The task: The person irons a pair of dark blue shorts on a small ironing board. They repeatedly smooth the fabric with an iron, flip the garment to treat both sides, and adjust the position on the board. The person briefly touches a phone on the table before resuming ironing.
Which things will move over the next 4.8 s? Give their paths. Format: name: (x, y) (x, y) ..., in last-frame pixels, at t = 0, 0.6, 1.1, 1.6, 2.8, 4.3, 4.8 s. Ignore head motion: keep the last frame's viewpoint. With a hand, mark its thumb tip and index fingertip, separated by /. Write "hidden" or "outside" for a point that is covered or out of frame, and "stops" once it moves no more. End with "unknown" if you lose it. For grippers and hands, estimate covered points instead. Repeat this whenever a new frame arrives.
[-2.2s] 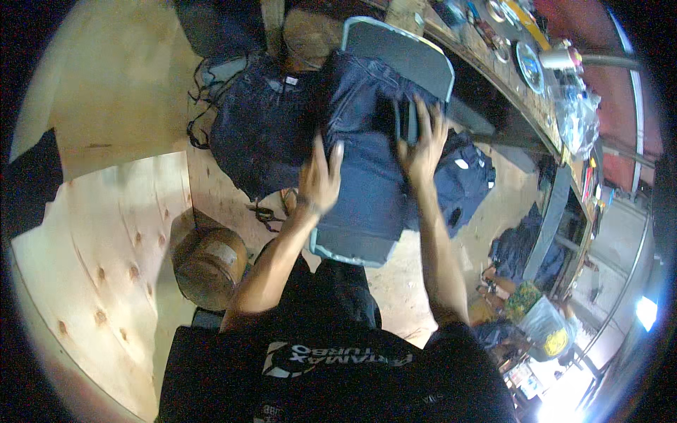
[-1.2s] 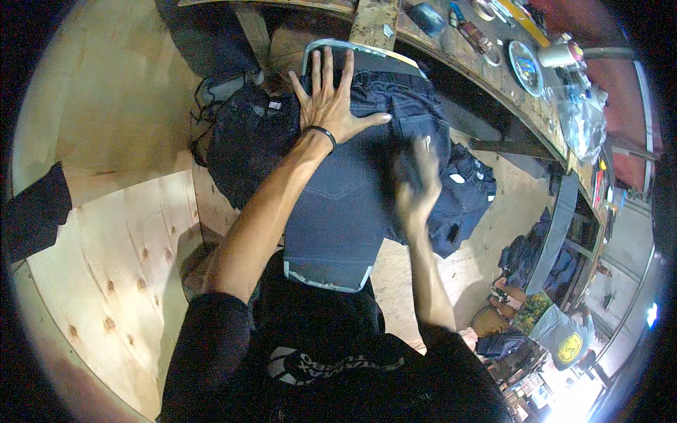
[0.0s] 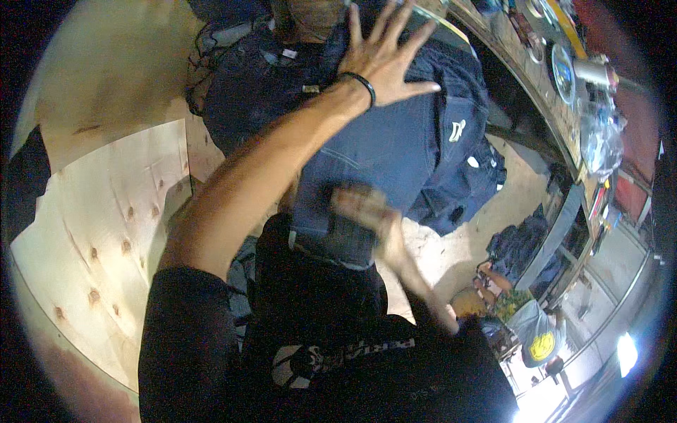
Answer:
dark blue denim shorts: (386, 143) (392, 144) (395, 132) (383, 129) (345, 130) (360, 130) (362, 142)
dark hand-held smoothing block: (351, 231) (322, 252) (361, 190) (456, 116) (361, 182) (321, 257) (368, 243)
left hand: (437, 85)/(426, 16) (448, 94)/(449, 35) (439, 90)/(434, 40) (421, 64)/(407, 16) (415, 139)/(455, 77) (411, 130)/(451, 72) (415, 119)/(437, 49)
right hand: (344, 272)/(329, 240) (329, 251)/(303, 223) (354, 191)/(339, 149) (436, 112)/(474, 113) (355, 187)/(378, 150) (316, 267)/(302, 240) (350, 246)/(351, 213)

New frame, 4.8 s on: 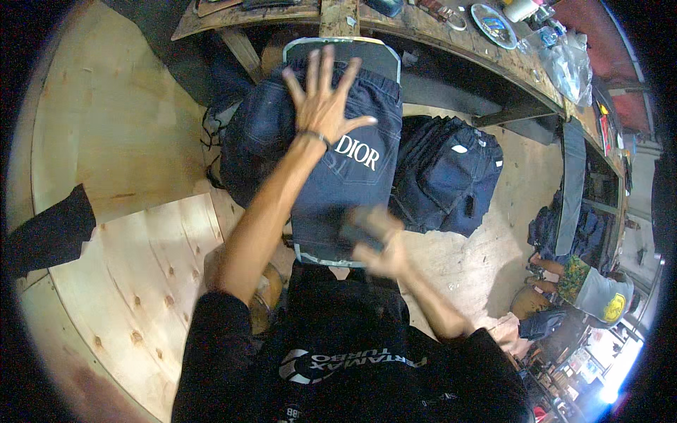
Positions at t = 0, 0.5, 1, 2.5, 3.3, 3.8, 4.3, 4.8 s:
dark blue denim shorts: (333, 153) (347, 196) (344, 146) (354, 136) (350, 129) (349, 138) (352, 139) (334, 234)
dark hand-held smoothing block: (362, 233) (250, 189) (357, 82) (317, 183) (337, 164) (355, 182) (352, 208) (388, 226)
left hand: (371, 122)/(355, 62) (271, 210)/(258, 194) (311, 82)/(278, 61) (359, 129)/(329, 56) (355, 119)/(313, 54) (351, 119)/(313, 55) (358, 103)/(317, 49) (311, 253)/(309, 243)
right hand: (347, 239)/(338, 209) (267, 195)/(252, 171) (369, 104)/(371, 67) (328, 201)/(299, 176) (346, 214)/(322, 194) (359, 238)/(339, 213) (345, 214)/(337, 175) (372, 227)/(381, 216)

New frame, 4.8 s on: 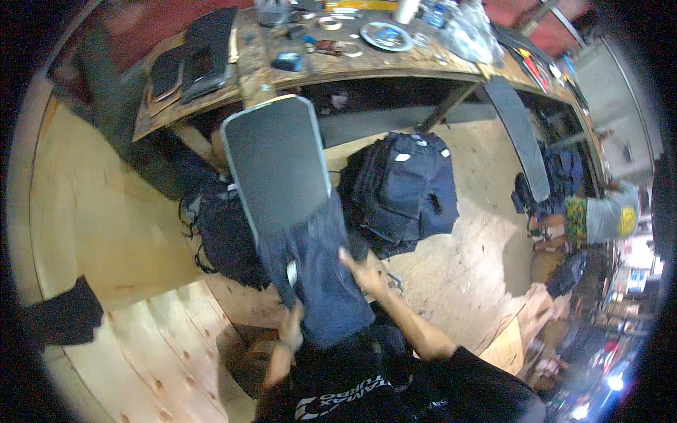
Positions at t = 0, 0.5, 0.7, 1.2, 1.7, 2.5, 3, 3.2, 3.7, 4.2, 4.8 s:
dark blue denim shorts: (315, 273) (418, 199) (419, 177) stops
dark blue denim shorts: (227, 235) (227, 235) (227, 235) (245, 228) (323, 319) (285, 237) (275, 181) (278, 189) (277, 179) (276, 163) (279, 167)
dark hand-held smoothing block: (358, 247) (464, 206) (429, 230) (389, 316) (363, 300) (349, 192) (341, 176) (339, 182) (333, 183) (268, 192) (293, 255)
left hand: (299, 295)/(297, 290) (392, 224)/(376, 196) (258, 229)/(243, 219) (258, 231)/(251, 225) (329, 345)/(318, 339) (308, 211)/(296, 184) (316, 145)/(298, 114) (311, 168)/(289, 159) (294, 143)/(286, 115) (301, 131)/(278, 118) (301, 127)/(277, 120)
right hand: (342, 252)/(350, 242) (453, 198)/(467, 196) (418, 226)/(434, 225) (379, 318)/(381, 311) (370, 319)/(345, 304) (331, 203)/(354, 173) (321, 177)/(340, 160) (316, 184)/(337, 176) (310, 198)/(328, 156) (281, 201)/(251, 181) (304, 247)/(272, 250)

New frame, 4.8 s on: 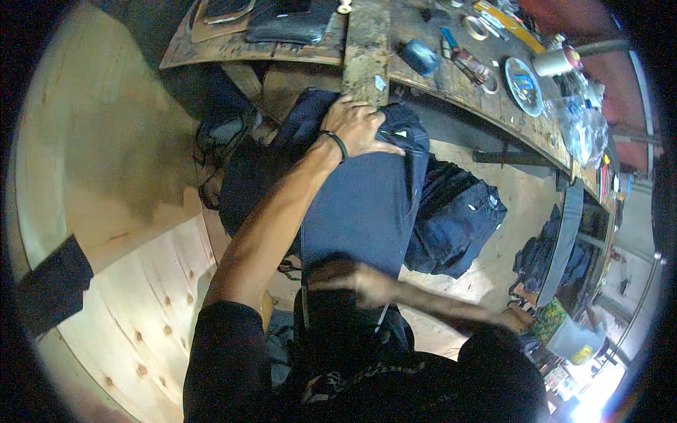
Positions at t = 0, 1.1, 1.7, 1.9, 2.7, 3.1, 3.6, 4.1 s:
dark blue denim shorts: (354, 196) (355, 197) (359, 197) (356, 194) (361, 264) (365, 196) (361, 183) (363, 189)
dark hand-held smoothing block: (332, 298) (355, 307) (340, 282) (407, 146) (383, 243) (356, 245) (354, 205) (326, 294)
left hand: (398, 155)/(371, 124) (390, 148)/(359, 119) (404, 149)/(384, 100) (340, 139)/(290, 113) (351, 244)/(303, 204) (389, 157)/(349, 82) (391, 150)/(357, 77) (389, 147)/(356, 73)
right hand: (346, 293)/(312, 285) (361, 289)/(333, 269) (337, 297)/(320, 263) (405, 167)/(419, 123) (377, 256)/(395, 232) (361, 247)/(344, 207) (342, 240)/(330, 197) (334, 285)/(299, 265)

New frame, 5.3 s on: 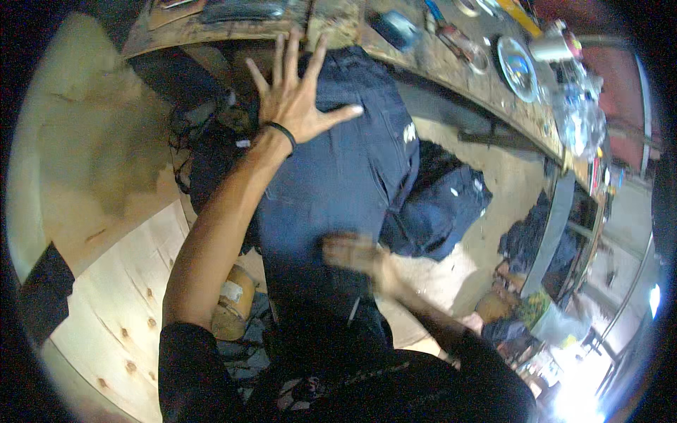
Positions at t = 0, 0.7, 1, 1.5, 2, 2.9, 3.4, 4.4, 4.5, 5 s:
dark blue denim shorts: (333, 169) (329, 187) (321, 199) (296, 268) (310, 186) (318, 184) (321, 186) (316, 193) (315, 194) (318, 184)
dark hand-held smoothing block: (348, 273) (375, 266) (407, 165) (287, 315) (289, 262) (304, 251) (296, 313) (329, 265) (338, 232) (340, 261)
left hand: (355, 113)/(319, 33) (355, 103)/(315, 38) (267, 189)/(266, 167) (237, 288)/(235, 268) (373, 163)/(401, 107) (382, 158)/(354, 117) (347, 120)/(310, 95) unknown
right hand: (349, 276)/(330, 254) (371, 255)/(380, 223) (383, 167)/(392, 160) (298, 318)/(294, 298) (297, 267)/(285, 232) (297, 287)/(276, 262) (302, 321)/(283, 302) (327, 289)/(302, 265) (329, 282)/(307, 255) (342, 257)/(327, 225)

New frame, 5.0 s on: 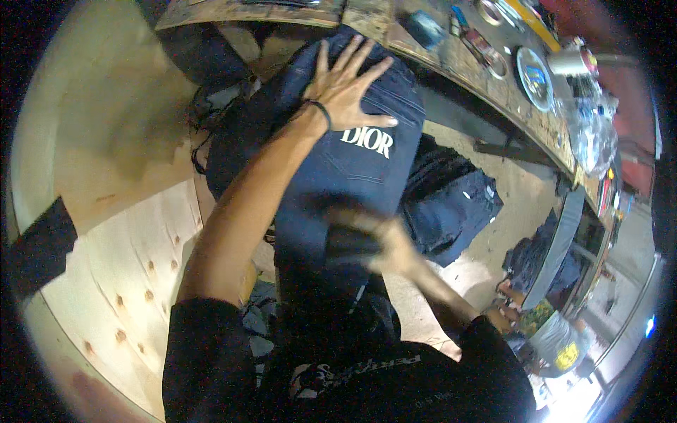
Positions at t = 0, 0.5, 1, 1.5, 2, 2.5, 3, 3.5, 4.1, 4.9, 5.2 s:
dark blue denim shorts: (338, 164) (343, 194) (356, 213) (349, 167) (344, 162) (356, 162) (350, 166) (348, 159) (354, 164) (413, 302) (450, 214)
dark hand-held smoothing block: (352, 240) (369, 193) (292, 233) (404, 107) (419, 120) (310, 224) (342, 166) (351, 203) (441, 160) (469, 339) (449, 262)
left hand: (389, 123)/(390, 55) (298, 174)/(280, 156) (262, 211)/(239, 182) (364, 147)/(328, 133) (348, 133)/(327, 76) (374, 120)/(327, 40) (373, 112)/(327, 49) (370, 106)/(324, 50) (370, 96)/(335, 35) (401, 319)/(415, 286) (329, 238)/(316, 209)
right hand: (355, 237)/(344, 202) (377, 210)/(383, 180) (297, 228)/(307, 196) (394, 129)/(421, 97) (389, 140)/(421, 115) (320, 240)/(289, 214) (333, 237)/(307, 219) (331, 255)/(317, 224) (400, 164)/(433, 140) (464, 330)/(467, 320) (441, 256)/(452, 262)

